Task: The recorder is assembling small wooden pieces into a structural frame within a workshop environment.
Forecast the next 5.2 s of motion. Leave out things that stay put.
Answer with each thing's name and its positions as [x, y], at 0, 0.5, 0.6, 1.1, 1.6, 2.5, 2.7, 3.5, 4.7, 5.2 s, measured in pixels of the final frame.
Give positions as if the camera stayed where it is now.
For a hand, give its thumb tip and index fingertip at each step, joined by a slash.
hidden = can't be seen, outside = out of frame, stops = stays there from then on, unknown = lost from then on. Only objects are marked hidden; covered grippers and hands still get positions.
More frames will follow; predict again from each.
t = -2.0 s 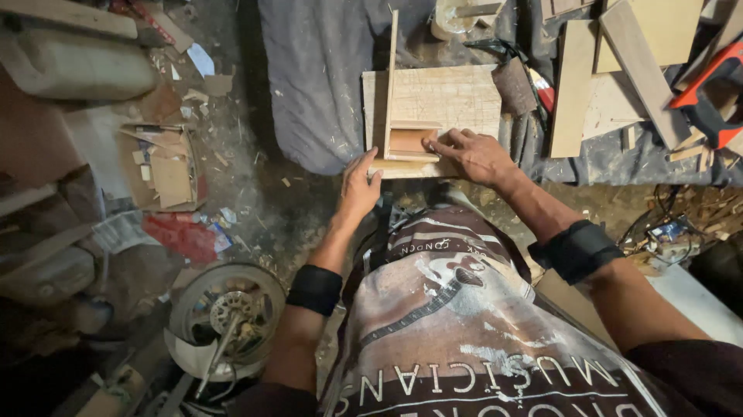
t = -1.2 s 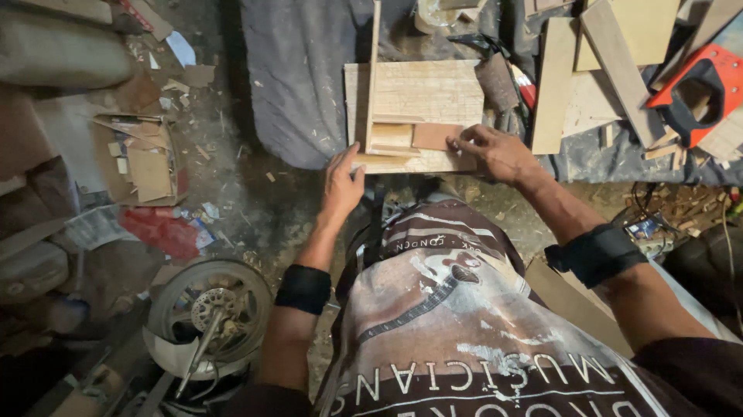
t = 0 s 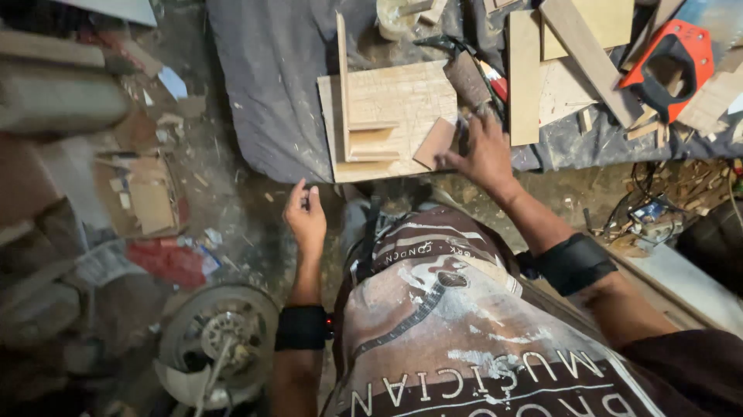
small reddish-brown plywood piece: [435, 144] [459, 122] [474, 108] [410, 103] [403, 124] [409, 131] [410, 127] [393, 127] [396, 122] [401, 110]
hand saw with orange handle: [670, 66] [670, 66] [670, 66] [670, 66] [670, 66] [670, 66] outside [601, 4] [587, 12] [596, 42]
pale yellow wooden plank: [524, 76] [524, 76] [524, 76] [524, 76] [524, 76] [459, 37] [466, 50] stops
left hand: [315, 188]/[305, 179] [279, 157]/[271, 146] [275, 143]/[271, 128] [405, 98]/[411, 79] [397, 115]/[400, 103] [401, 129]/[398, 101] [400, 129]/[398, 100] [380, 122]/[376, 105] [383, 115]/[380, 102] [390, 110]/[386, 95]
right hand: [442, 152]/[466, 113] [467, 129]/[482, 113] [488, 117]/[507, 99] [447, 103]/[459, 78] [563, 92]/[581, 79] [482, 83]/[495, 50] [534, 56]/[559, 22] [568, 55]/[580, 37] [564, 66]/[571, 36] [599, 74]/[623, 51]

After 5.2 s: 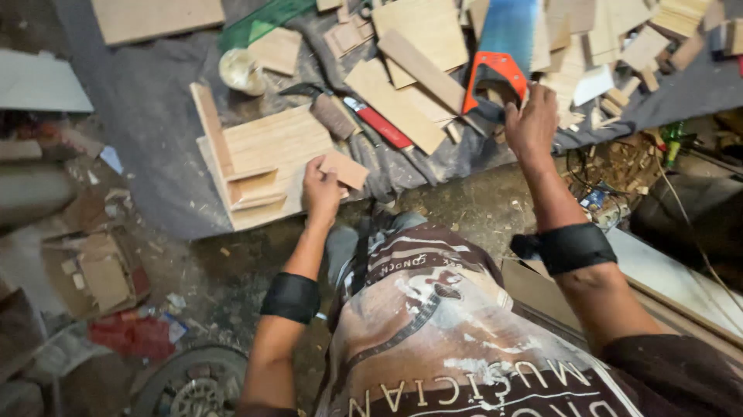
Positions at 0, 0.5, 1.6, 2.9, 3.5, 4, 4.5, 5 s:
small reddish-brown plywood piece: [344, 170] [366, 158] [280, 207] stops
hand saw with orange handle: [497, 83] [574, 58] [631, 34] stops
brown plywood strip: hidden [514, 55] [514, 55] [320, 155] [308, 174] [296, 170] [322, 179] [349, 209]
left hand: [334, 170]/[327, 158] [346, 166]/[338, 145] [371, 191]/[372, 184] [300, 263]/[292, 246] [296, 251]/[287, 245] [301, 232]/[291, 228] [314, 262]/[304, 247] [284, 267]/[285, 254]
right hand: [510, 106]/[523, 85] [604, 65]/[625, 47] [475, 125]/[474, 118] [328, 225]/[321, 208] [282, 185]/[291, 139] [272, 166]/[275, 131] [304, 175]/[304, 168] [342, 204]/[346, 196]

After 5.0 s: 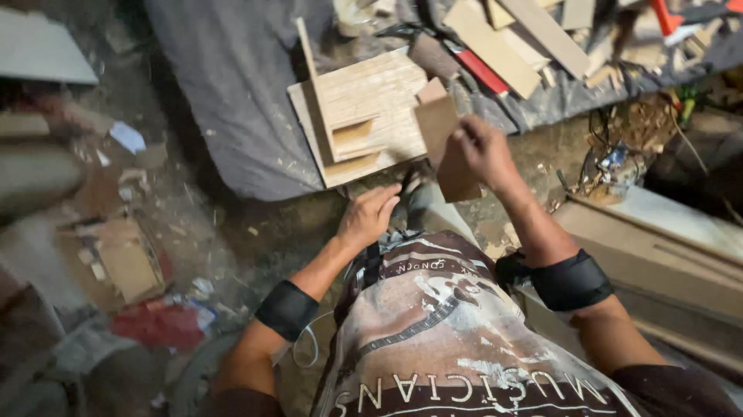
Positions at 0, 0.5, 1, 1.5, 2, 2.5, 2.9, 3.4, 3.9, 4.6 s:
brown plywood strip: [448, 148] [542, 173] [582, 94] [584, 46] [571, 52] outside outside stops
square pinkish plywood piece: outside outside outside outside outside outside outside outside [470, 36] outside
pale rectangular plywood panel: [578, 13] [578, 13] [578, 13] [578, 13] [578, 13] [578, 13] [578, 13] [578, 13] outside outside
left hand: [397, 200]/[398, 186] [519, 141]/[517, 142] [536, 53]/[534, 46] outside outside outside outside outside [487, 10]/outside outside
right hand: [460, 131]/[463, 123] [558, 158]/[550, 153] [604, 90]/[608, 77] [609, 88]/[634, 59] [585, 64]/[591, 50] outside [672, 46]/[669, 36] outside outside outside

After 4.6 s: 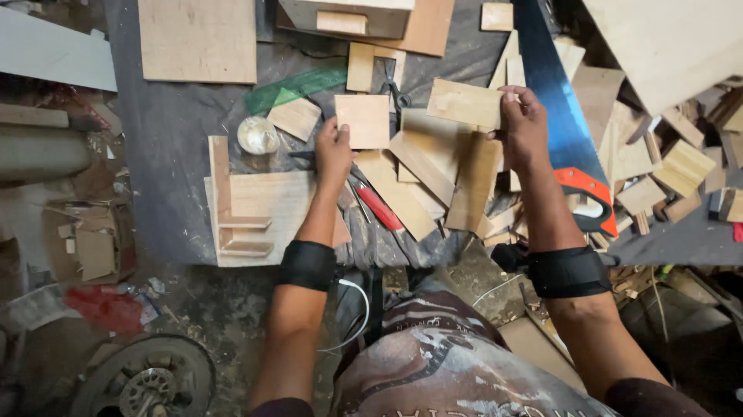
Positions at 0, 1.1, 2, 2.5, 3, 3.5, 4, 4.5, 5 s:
square pinkish plywood piece: [362, 122] [262, 272] [185, 356] [171, 358] [171, 350] [174, 354] [174, 355] [176, 351] [159, 336]
pale rectangular plywood panel: [467, 104] [390, 161] [286, 196] [285, 198] [270, 196] [243, 208] [245, 212] [240, 212] [291, 176]
left hand: [348, 127]/[348, 118] [260, 250]/[270, 242] [180, 344]/[189, 331] [163, 348]/[173, 336] [165, 341]/[173, 329] [165, 349]/[173, 336] [164, 352]/[171, 339] [163, 350]/[171, 336] [136, 328]/[154, 322]
right hand: [508, 93]/[499, 91] [353, 210]/[349, 219] [269, 240]/[281, 241] [270, 240]/[281, 238] [269, 236]/[258, 215] [252, 241]/[233, 223] [253, 239]/[236, 219] [252, 242]/[239, 220] [302, 208]/[302, 185]

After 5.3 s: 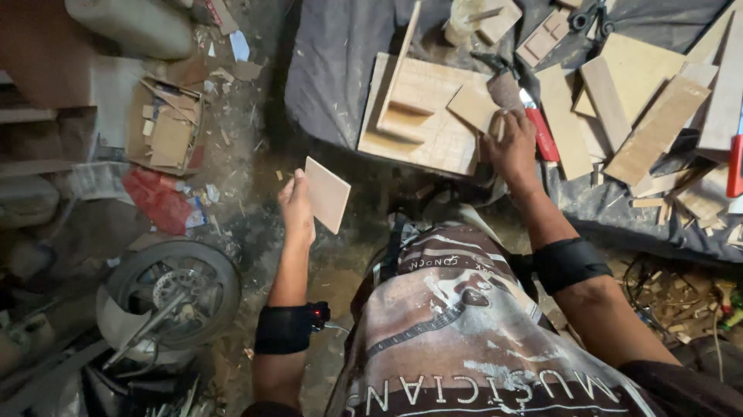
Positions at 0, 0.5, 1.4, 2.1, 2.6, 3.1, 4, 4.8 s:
square pinkish plywood piece: [326, 195] [298, 125] [327, 67] stops
pale rectangular plywood panel: [477, 111] [462, 104] [455, 110] stops
left hand: [299, 174]/[313, 178] [272, 126]/[282, 122] [352, 123]/[352, 105] [366, 144]/[363, 115] [376, 154]/[384, 127] [377, 155]/[385, 128] [372, 156]/[377, 118] [374, 157]/[383, 122]
right hand: [487, 137]/[503, 112] [461, 134]/[480, 98] [478, 142]/[500, 105] [409, 139]/[413, 112] [403, 131]/[401, 119] [403, 133]/[401, 123] [427, 132]/[429, 109] [405, 137]/[403, 126]

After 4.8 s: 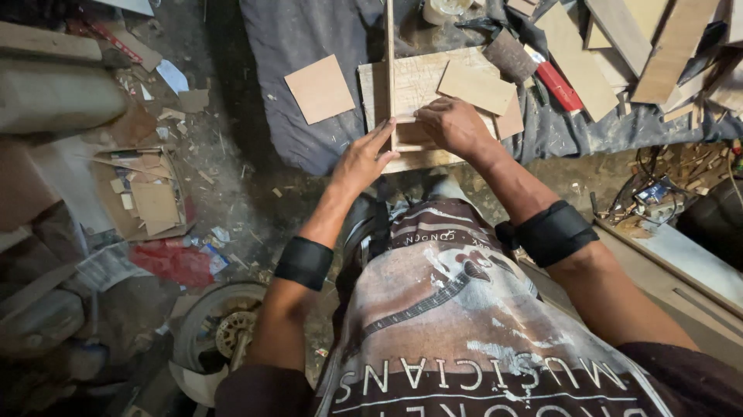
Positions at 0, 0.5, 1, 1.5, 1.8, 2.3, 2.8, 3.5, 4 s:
pale rectangular plywood panel: [476, 87] [476, 87] [445, 120] [429, 130] [428, 131] [425, 132] [429, 134] stops
left hand: [397, 157]/[394, 118] [394, 160]/[385, 113] [392, 157]/[381, 117] [402, 158]/[396, 110] [401, 156]/[393, 108] [400, 155]/[397, 112] [399, 157]/[397, 116] [403, 162]/[405, 128] [403, 159]/[406, 128]
right hand: [424, 125]/[417, 115] [442, 120]/[442, 87] [466, 140]/[452, 120] [447, 149]/[429, 124] [445, 147]/[429, 126] [447, 149]/[427, 126] [447, 149]/[428, 123] [450, 159]/[445, 103] [440, 160]/[430, 110]

